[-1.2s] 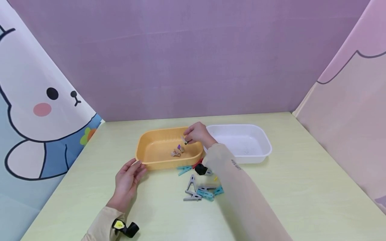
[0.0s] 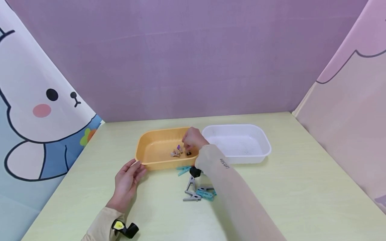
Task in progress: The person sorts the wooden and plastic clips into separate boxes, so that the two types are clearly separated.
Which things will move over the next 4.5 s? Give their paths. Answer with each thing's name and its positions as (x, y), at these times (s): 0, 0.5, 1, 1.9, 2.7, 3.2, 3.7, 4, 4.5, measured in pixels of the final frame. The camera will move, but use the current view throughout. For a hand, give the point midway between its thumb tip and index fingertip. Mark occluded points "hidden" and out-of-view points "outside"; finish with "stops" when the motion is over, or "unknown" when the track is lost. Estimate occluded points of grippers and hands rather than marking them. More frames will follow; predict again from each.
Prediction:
left hand: (136, 161) (137, 161) (135, 165) (146, 170) (161, 173) (171, 175) (179, 175) stops
right hand: (183, 145) (179, 143) (181, 138) (226, 136) (267, 150) (269, 153) (267, 152) stops

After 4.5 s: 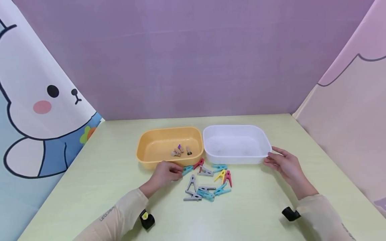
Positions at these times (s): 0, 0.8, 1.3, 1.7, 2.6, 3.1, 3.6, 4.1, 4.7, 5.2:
turquoise plastic clip: (188, 169) (188, 171) (198, 160) (207, 151) (224, 133) (228, 129) (226, 132) (224, 142) (226, 151) (226, 153)
left hand: (182, 174) (182, 175) (191, 163) (200, 154) (218, 135) (223, 131) (221, 132) (219, 139) (221, 146) (222, 145)

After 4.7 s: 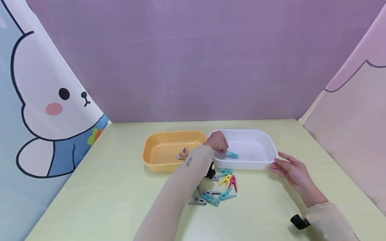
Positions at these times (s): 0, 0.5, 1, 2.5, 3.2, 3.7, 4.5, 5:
left hand: (226, 150) (227, 149) (230, 144) (209, 157) (197, 174) (198, 175) (208, 178) (210, 178)

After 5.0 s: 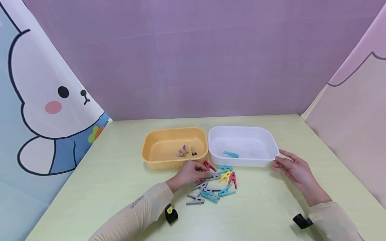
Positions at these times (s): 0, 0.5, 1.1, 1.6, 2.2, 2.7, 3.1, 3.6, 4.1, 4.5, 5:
gray plastic clip: (213, 176) (213, 176) (215, 171) (220, 167) (222, 156) (227, 147) (229, 139) (230, 133) (224, 127) (225, 130) (227, 133)
left hand: (210, 175) (209, 175) (210, 172) (213, 167) (216, 157) (220, 148) (222, 141) (224, 134) (221, 127) (221, 130) (224, 133)

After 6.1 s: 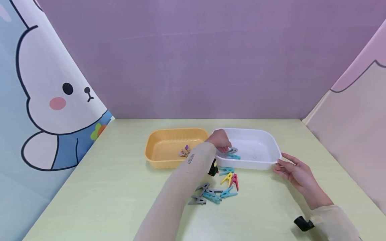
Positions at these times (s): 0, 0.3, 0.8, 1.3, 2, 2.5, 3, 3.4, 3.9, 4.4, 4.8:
left hand: (229, 147) (229, 146) (230, 142) (228, 146) (220, 164) (216, 175) (211, 177) (210, 177) (217, 173) (217, 175) (214, 181)

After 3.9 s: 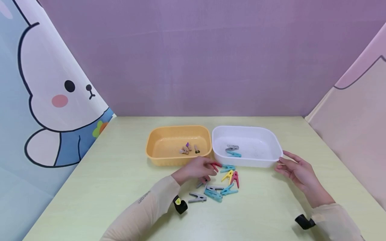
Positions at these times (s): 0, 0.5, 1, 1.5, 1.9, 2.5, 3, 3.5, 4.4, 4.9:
red plastic clip: (215, 165) (216, 168) (218, 171) (217, 170) (216, 172) (219, 170) (222, 165) (223, 155) (227, 137) (228, 130)
left hand: (218, 171) (218, 173) (215, 179) (214, 176) (214, 175) (214, 173) (215, 167) (217, 158) (222, 140) (223, 131)

